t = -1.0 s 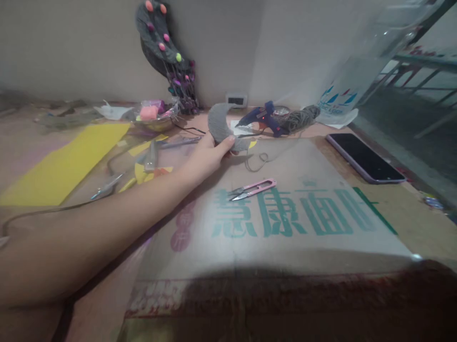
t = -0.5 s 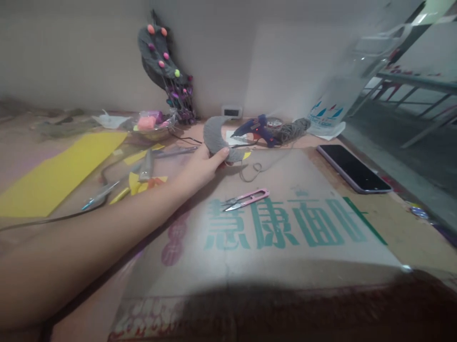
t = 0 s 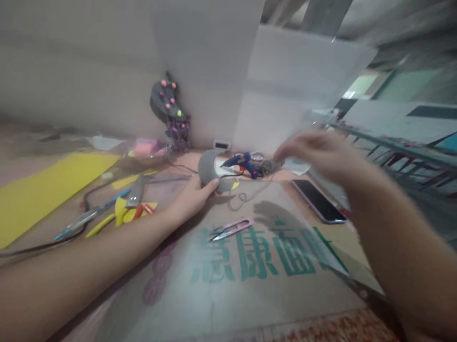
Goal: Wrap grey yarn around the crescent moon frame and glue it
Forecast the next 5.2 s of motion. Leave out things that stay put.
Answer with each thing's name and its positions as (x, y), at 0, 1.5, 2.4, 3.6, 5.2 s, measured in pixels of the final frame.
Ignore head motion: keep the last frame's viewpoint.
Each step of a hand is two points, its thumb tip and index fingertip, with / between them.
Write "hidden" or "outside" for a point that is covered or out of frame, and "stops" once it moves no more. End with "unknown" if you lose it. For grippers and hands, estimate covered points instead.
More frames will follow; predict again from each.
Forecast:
grey yarn-wrapped crescent moon: (208, 171) (206, 166) (203, 163) (204, 166) (204, 167)
blue hot glue gun: (244, 162) (271, 159) (267, 192) (264, 193) (263, 194)
left hand: (222, 179)/(219, 185) (220, 175)/(216, 181) (213, 174)/(209, 184) (215, 176)/(211, 183) (216, 177)/(212, 183)
right hand: (273, 151)/(271, 152) (258, 167)/(257, 168) (255, 200)/(259, 202) stops

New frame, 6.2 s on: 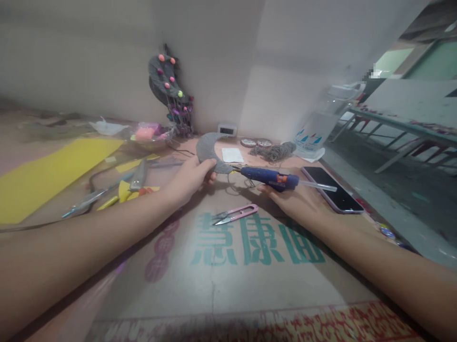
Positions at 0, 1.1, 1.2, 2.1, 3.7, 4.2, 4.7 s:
blue hot glue gun: (270, 178) (283, 160) (278, 147) (252, 150) (261, 149) stops
right hand: (260, 186)/(264, 188) (271, 165)/(268, 176) (268, 154)/(266, 156) (252, 158)/(255, 153) unknown

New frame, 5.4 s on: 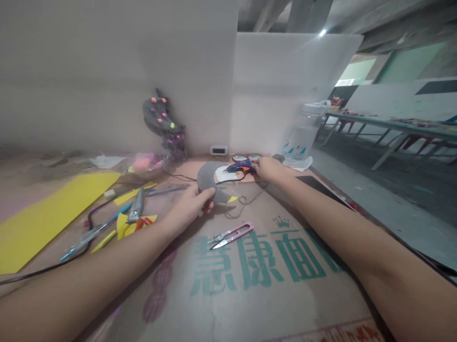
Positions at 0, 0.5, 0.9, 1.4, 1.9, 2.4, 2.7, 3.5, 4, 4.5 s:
left hand: (216, 189)/(210, 200) (216, 189)/(211, 200) (217, 190)/(212, 198) (217, 190)/(211, 201) (216, 190)/(211, 197) (214, 186)/(210, 194) (219, 191)/(217, 179) (227, 206)/(217, 194) stops
right hand: (252, 164)/(256, 169) (251, 173)/(253, 165) (249, 176)/(252, 168) (249, 175)/(252, 172) (252, 175)/(256, 175) (230, 208)/(230, 217) (234, 203)/(230, 208) (243, 190)/(241, 195) (245, 192)/(245, 200) (241, 194)/(242, 205)

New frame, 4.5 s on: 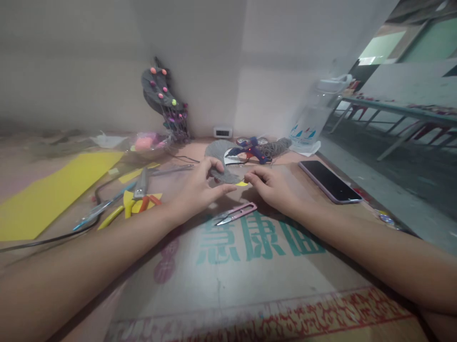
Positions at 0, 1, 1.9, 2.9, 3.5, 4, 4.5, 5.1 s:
grey yarn-wrapped crescent moon: (216, 157) (218, 159) (215, 160) (217, 160) (216, 160) (217, 161) (218, 162) (223, 164)
pink thread snips: (236, 214) (236, 214) (246, 180) (245, 183) (246, 183) (243, 184) (245, 184) (245, 180)
left hand: (234, 185)/(221, 174) (219, 167)/(220, 170) (216, 165)/(218, 167) (219, 166)/(221, 168) (216, 165)/(219, 167) (219, 166)/(221, 168) (218, 167)/(221, 168) (234, 182)/(232, 184)
right hand: (246, 175)/(247, 186) (253, 167)/(250, 172) (245, 184)/(242, 176) (246, 184)/(245, 184) (245, 183)/(241, 177) (244, 186)/(242, 181) (244, 185)/(244, 185) (243, 184)/(240, 177)

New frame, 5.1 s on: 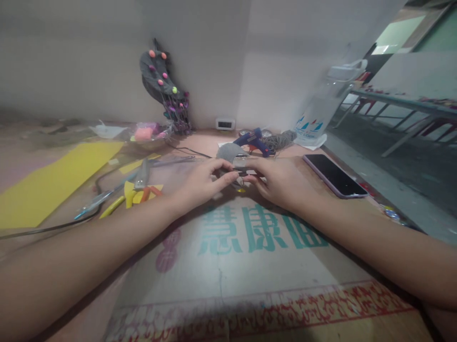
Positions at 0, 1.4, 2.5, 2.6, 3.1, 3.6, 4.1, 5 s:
pink thread snips: (248, 173) (255, 174) (254, 185) (254, 183) (254, 184) (255, 184) (258, 179) (260, 178)
left hand: (237, 174)/(234, 177) (223, 156)/(225, 167) (233, 166)/(223, 167) (238, 177)/(225, 165) (236, 177)/(225, 167) (236, 179)/(226, 168) (224, 156)/(229, 166) (234, 164)/(225, 143)
right hand: (246, 176)/(243, 169) (247, 175)/(244, 179) (249, 182)/(242, 183) (250, 181)/(243, 181) (250, 182)/(242, 182) (249, 182)/(243, 182) (247, 178)/(241, 181) (249, 173)/(249, 180)

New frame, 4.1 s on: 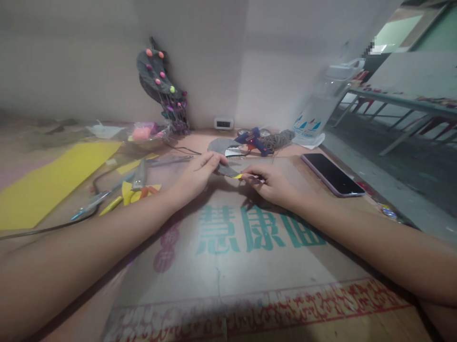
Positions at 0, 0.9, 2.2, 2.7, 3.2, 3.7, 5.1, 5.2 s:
pink thread snips: (256, 179) (258, 177) (241, 176) stops
left hand: (222, 155)/(227, 166) (232, 163)/(223, 142) (225, 160)/(220, 174) stops
right hand: (245, 177)/(239, 181) (247, 173)/(247, 180) (244, 176)/(235, 171) stops

